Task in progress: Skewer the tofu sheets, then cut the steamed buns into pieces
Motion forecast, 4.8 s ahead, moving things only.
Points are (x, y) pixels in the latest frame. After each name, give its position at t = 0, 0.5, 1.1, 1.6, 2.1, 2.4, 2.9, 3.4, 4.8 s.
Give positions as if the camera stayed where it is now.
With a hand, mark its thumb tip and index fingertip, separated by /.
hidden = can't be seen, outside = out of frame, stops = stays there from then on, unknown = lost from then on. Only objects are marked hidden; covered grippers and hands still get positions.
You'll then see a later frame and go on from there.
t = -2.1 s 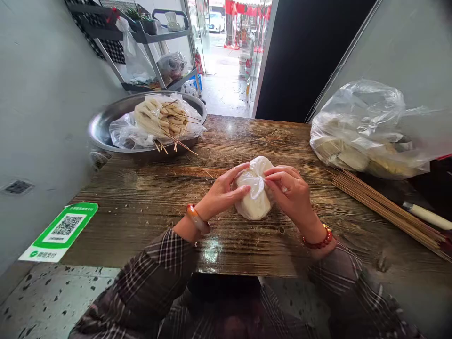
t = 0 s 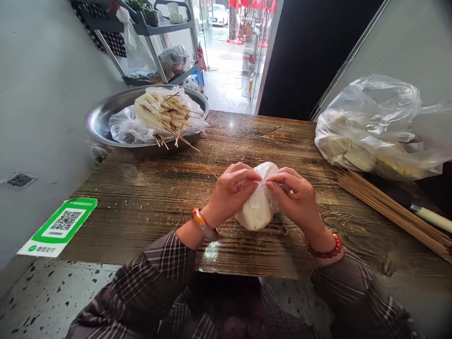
left hand: (259, 183)/(262, 183) (257, 186)/(259, 189) (256, 185)/(257, 189) (255, 186)/(256, 189) (254, 184)/(254, 186) (254, 185)/(254, 189) (265, 196)/(265, 191) (251, 184)/(246, 190) (257, 197)/(259, 176)
right hand: (268, 184)/(265, 187) (267, 184)/(264, 189) (266, 186)/(257, 184) (275, 182)/(270, 171) (283, 175)/(279, 169) (281, 175)/(276, 178) (284, 183)/(280, 187) (273, 187)/(263, 164) (257, 201)/(254, 176)

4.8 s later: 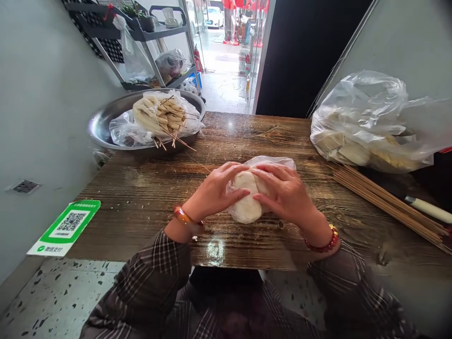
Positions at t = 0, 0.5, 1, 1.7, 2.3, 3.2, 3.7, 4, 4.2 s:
small clear plastic bag: (257, 186) (259, 194) (259, 206) (256, 205) (253, 194) (241, 196) (239, 198) (252, 194) (256, 196)
white steamed bun: hidden (267, 184) (271, 200) (272, 193) (273, 188) (260, 197) (256, 194) (267, 194) (270, 194)
white steamed bun: (245, 184) (246, 193) (249, 203) (249, 196) (247, 190) (232, 198) (228, 192) (240, 191) (242, 190)
left hand: (252, 193)/(253, 173) (248, 192)/(253, 172) (245, 211)/(254, 178) (223, 191)/(236, 184) (223, 194)/(232, 178) (212, 171)/(210, 177) (221, 180)/(223, 178) (228, 192)/(232, 182) (229, 193)/(221, 197)
right hand: (252, 197)/(248, 173) (270, 217)/(266, 216) (256, 256)/(255, 233) (292, 224)/(291, 216) (295, 180)/(293, 182) (261, 172)/(258, 177) (264, 164)/(271, 176) (284, 161)/(284, 172) (286, 167)/(284, 168)

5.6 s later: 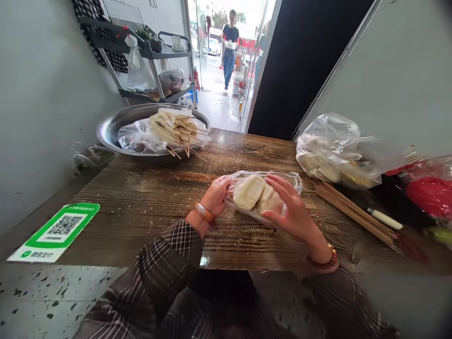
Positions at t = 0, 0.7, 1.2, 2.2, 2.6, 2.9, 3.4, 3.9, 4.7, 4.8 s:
small clear plastic bag: hidden (263, 201) (255, 209) (258, 221) stops
white steamed bun: (270, 199) (252, 192) (300, 172) (268, 185) (271, 199) (270, 194) (271, 197) (283, 189) (288, 206) (289, 208)
white steamed bun: hidden (248, 204) (293, 200) (245, 197) (247, 205) (246, 199) (246, 200) (245, 197) (244, 192) (245, 193)
right hand: (262, 211)/(265, 179) (244, 216)/(243, 183) (313, 176)/(291, 161) (269, 194)/(270, 168) (265, 194)/(263, 176) (259, 193)/(266, 174) (266, 192)/(265, 178) (275, 187)/(281, 173) (284, 198)/(287, 190) (284, 196)/(287, 185)

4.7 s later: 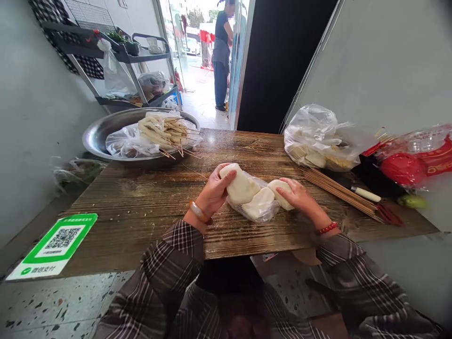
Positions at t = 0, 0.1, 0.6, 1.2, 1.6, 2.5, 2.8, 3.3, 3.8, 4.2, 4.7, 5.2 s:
small clear plastic bag: (256, 202) (256, 202) (256, 202) (250, 198) (247, 198) (247, 179) (246, 177) (240, 180) (246, 178) (245, 175) (245, 175) (247, 178)
white steamed bun: (239, 184) (240, 184) (260, 178) (303, 195) stops
white steamed bun: (241, 196) (241, 196) (241, 196) (243, 190) (238, 188) (248, 171) (249, 168) (243, 171) (245, 171) (246, 170) (247, 171) (249, 173)
white steamed bun: (259, 202) (259, 202) (259, 202) (260, 204) (256, 208) (251, 195) (249, 191) (244, 193) (247, 194) stops
left hand: (237, 171)/(234, 166) (238, 172)/(235, 167) (238, 172)/(238, 161) (237, 180)/(233, 182) (228, 168)/(226, 172) (240, 183)/(239, 175) (236, 176)/(232, 167) (237, 183)/(238, 173) (242, 183)/(241, 169) (248, 183)/(244, 168) (248, 181)/(244, 167) (249, 185)/(246, 170)
right hand: (278, 187)/(279, 180) (277, 184)/(279, 174) (262, 184)/(265, 163) (293, 186)/(292, 174) (241, 193)/(233, 178) (247, 177)/(255, 166) (246, 174)/(256, 165) (246, 172)/(250, 164) unknown

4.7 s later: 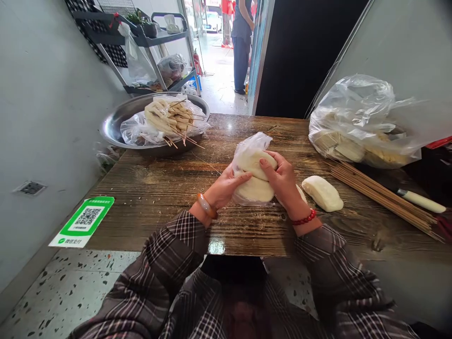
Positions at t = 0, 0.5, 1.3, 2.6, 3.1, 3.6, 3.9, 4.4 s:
small clear plastic bag: (251, 169) (253, 173) (253, 172) (248, 179) (244, 174) stops
white steamed bun: (301, 194) (301, 194) (301, 194) (301, 194) (301, 194) (301, 194) (301, 194) (294, 180)
white steamed bun: (256, 163) (259, 165) (252, 164) (289, 164) (306, 179) (310, 177) (308, 178) (327, 174)
white steamed bun: (254, 189) (256, 192) (254, 194) (245, 189) (243, 182) stops
left hand: (255, 177)/(253, 158) (256, 181)/(255, 162) (257, 183)/(259, 169) (233, 162)/(239, 160) (233, 160)/(232, 158) (233, 160)/(231, 159) (233, 158)/(230, 160) (225, 157)/(225, 157)
right hand: (261, 160)/(260, 153) (263, 158)/(259, 156) (259, 164)/(259, 152) (295, 168)/(282, 164) (303, 190)/(308, 173) (329, 175)/(320, 180) (305, 187)/(310, 170) (290, 185)/(291, 167)

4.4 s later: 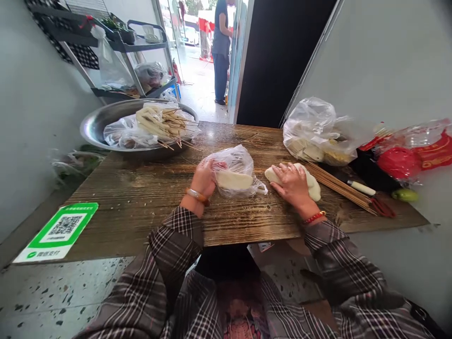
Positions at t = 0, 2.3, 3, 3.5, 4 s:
small clear plastic bag: (235, 172) (243, 186) (236, 179) (237, 176) (246, 172)
white steamed bun: (234, 180) (268, 163) (249, 172) (278, 158) (289, 153)
left hand: (217, 159)/(217, 159) (237, 172)/(235, 177) (246, 179)/(247, 181) (242, 193)/(238, 174) (245, 170)/(243, 164)
right hand: (272, 182)/(273, 168) (272, 158)/(266, 156) (248, 171)/(248, 165) (283, 150)/(275, 153) (298, 147)/(284, 149)

